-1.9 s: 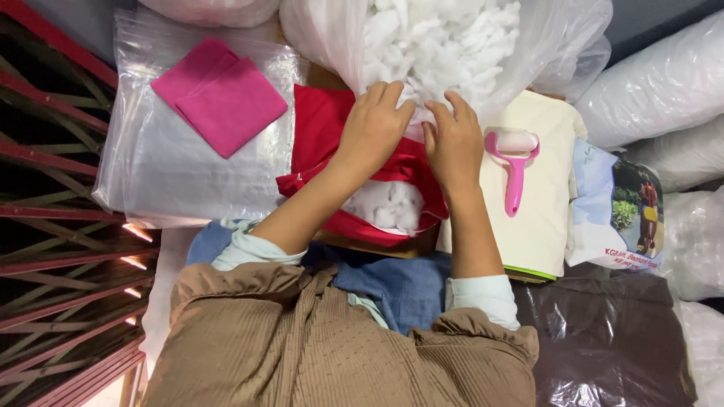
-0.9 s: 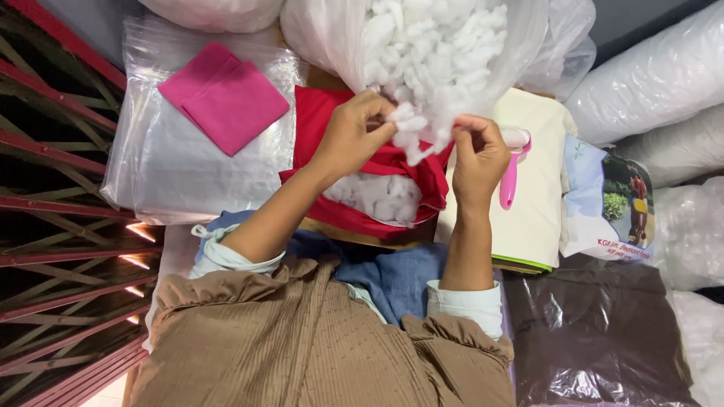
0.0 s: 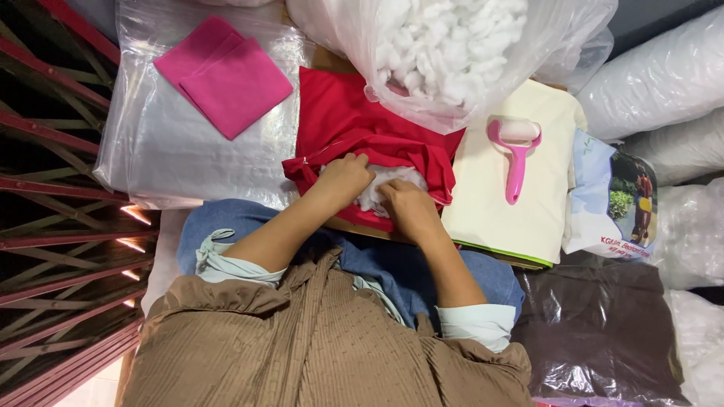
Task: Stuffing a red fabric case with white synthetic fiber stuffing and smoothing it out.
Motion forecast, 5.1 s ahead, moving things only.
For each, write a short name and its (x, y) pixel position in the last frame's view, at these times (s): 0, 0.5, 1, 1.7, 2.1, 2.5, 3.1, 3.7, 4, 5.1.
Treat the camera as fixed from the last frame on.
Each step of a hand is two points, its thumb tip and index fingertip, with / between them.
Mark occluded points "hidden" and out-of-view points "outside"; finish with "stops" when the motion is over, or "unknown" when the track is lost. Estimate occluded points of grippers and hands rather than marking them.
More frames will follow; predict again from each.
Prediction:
left hand: (359, 184)/(363, 176) (362, 179)/(363, 178) (366, 188)/(368, 178) (347, 187)/(348, 180) (353, 187)/(356, 176) (346, 181)/(355, 175) (361, 170)/(364, 164) (372, 190)/(371, 176) (379, 191)/(375, 182) (327, 163)/(316, 150)
right hand: (388, 204)/(382, 192) (388, 200)/(379, 187) (396, 189)/(389, 168) (390, 200)/(382, 184) (378, 205)/(368, 197) (421, 184)/(418, 170) (390, 206)/(388, 199) (412, 206)/(410, 200) (413, 213)/(408, 203) (438, 198)/(453, 188)

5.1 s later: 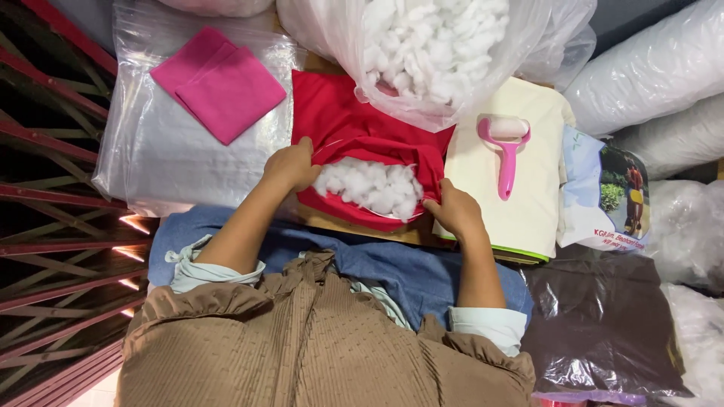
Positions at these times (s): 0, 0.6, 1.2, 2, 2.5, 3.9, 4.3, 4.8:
red fabric case: (366, 149) (378, 149) (381, 156) (405, 150) (401, 202) (360, 161) (356, 164) (365, 173)
left hand: (318, 169)/(306, 157) (313, 152)/(313, 142) (315, 172)/(331, 154) (302, 158)/(308, 137) (309, 94)/(319, 88) (362, 146)/(350, 118) (357, 150)/(343, 125) (370, 78)/(389, 5)
right hand: (427, 200)/(441, 190) (482, 167)/(489, 161) (498, 170)/(493, 160) (532, 183)/(544, 157) (582, 160)/(572, 138) (375, 154)/(388, 133) (383, 164)/(393, 143) (492, 53)/(567, 15)

